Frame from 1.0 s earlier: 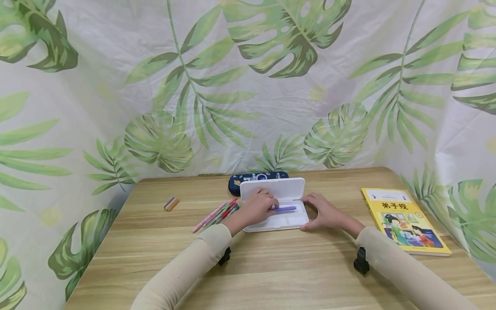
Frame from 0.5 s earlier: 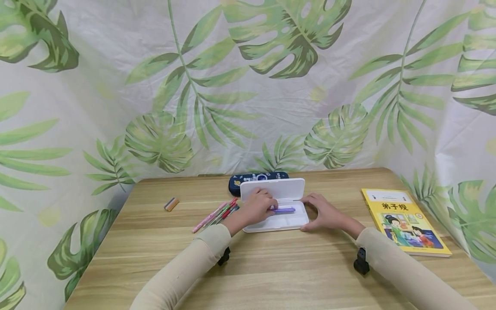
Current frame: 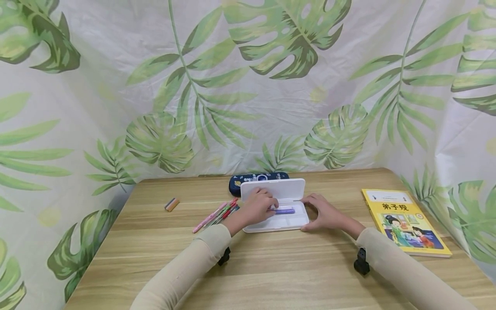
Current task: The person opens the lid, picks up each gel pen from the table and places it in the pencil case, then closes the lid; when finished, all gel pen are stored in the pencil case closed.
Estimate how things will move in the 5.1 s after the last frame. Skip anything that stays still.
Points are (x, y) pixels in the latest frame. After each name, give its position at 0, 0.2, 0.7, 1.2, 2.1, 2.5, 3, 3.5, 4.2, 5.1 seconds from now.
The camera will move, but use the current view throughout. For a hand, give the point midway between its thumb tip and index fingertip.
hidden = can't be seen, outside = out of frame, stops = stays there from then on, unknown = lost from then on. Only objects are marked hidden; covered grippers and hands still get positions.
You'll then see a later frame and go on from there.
left hand: (268, 209) (268, 209) (264, 207) (237, 201) (208, 208) (207, 210) (205, 209) stops

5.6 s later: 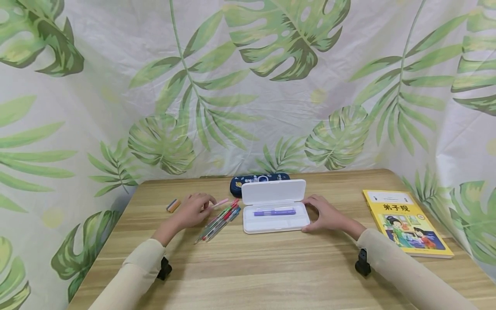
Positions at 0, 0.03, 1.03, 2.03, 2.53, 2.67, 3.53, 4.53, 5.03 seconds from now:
light pink gel pen: (211, 208) (211, 207) (235, 209) (266, 208) (271, 208) (272, 208) (276, 212) stops
left hand: (206, 206) (206, 206) (231, 207) (259, 207) (266, 207) (267, 207) (269, 211) stops

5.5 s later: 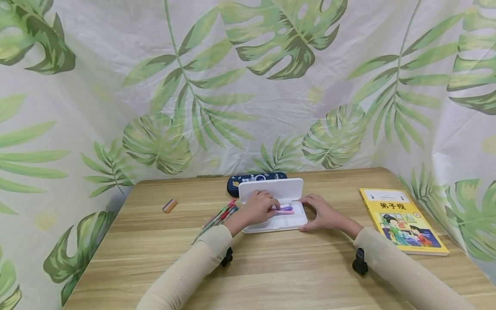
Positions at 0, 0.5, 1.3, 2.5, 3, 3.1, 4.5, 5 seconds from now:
left hand: (269, 210) (268, 210) (266, 209) (237, 205) (221, 205) (219, 205) (208, 211) (207, 211)

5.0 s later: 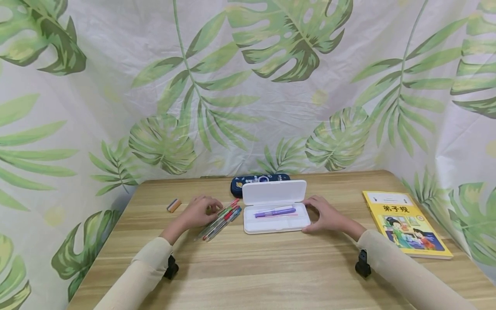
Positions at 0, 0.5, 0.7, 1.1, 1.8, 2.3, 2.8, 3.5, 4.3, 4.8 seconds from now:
hot pink gel pen: (222, 211) (222, 209) (221, 209) (221, 208) (222, 209) (220, 207) (220, 206) (222, 201) (230, 191) (243, 190)
left hand: (211, 211) (213, 209) (212, 209) (212, 209) (214, 208) (212, 207) (213, 205) (213, 200) (220, 192) (232, 191)

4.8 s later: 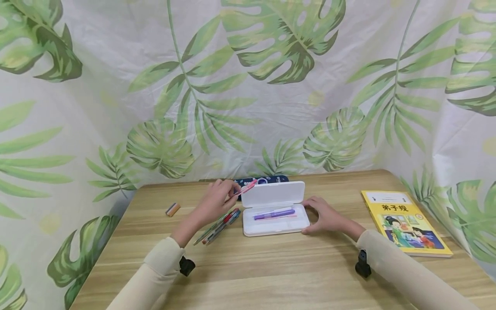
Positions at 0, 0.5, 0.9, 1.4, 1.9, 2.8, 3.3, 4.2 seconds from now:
hot pink gel pen: (241, 192) (257, 197) (267, 202) (274, 204) (278, 207) (278, 211) (277, 213) (277, 215)
left hand: (230, 193) (245, 197) (256, 202) (264, 204) (268, 206) (268, 211) stops

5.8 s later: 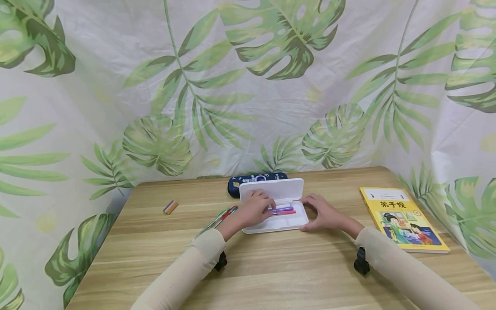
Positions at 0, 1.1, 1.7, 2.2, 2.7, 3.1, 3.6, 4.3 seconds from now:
left hand: (264, 210) (237, 209) (220, 209) (213, 213) stops

